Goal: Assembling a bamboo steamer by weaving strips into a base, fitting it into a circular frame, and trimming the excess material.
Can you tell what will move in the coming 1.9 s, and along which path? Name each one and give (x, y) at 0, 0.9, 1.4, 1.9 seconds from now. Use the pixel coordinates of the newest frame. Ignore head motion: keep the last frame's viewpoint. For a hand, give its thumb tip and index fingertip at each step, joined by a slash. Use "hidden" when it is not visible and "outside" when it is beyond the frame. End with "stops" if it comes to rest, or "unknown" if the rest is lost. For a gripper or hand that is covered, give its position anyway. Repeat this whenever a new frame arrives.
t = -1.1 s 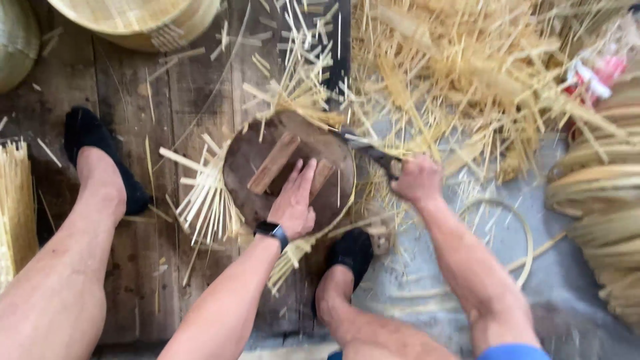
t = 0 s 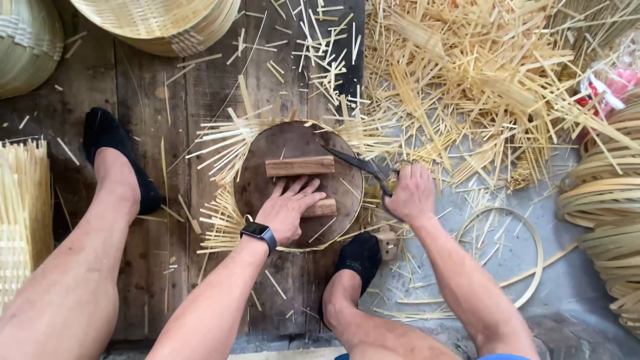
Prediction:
woven bamboo base with protruding strips: (228, 190) (216, 179) (221, 150) (240, 128)
left hand: (292, 222)/(322, 194) (315, 200)/(287, 167) (340, 184)/(277, 155) (333, 209)/(291, 157)
right hand: (381, 188)/(403, 177) (394, 177)/(407, 174) (393, 179)/(405, 176) (403, 172)/(408, 172)

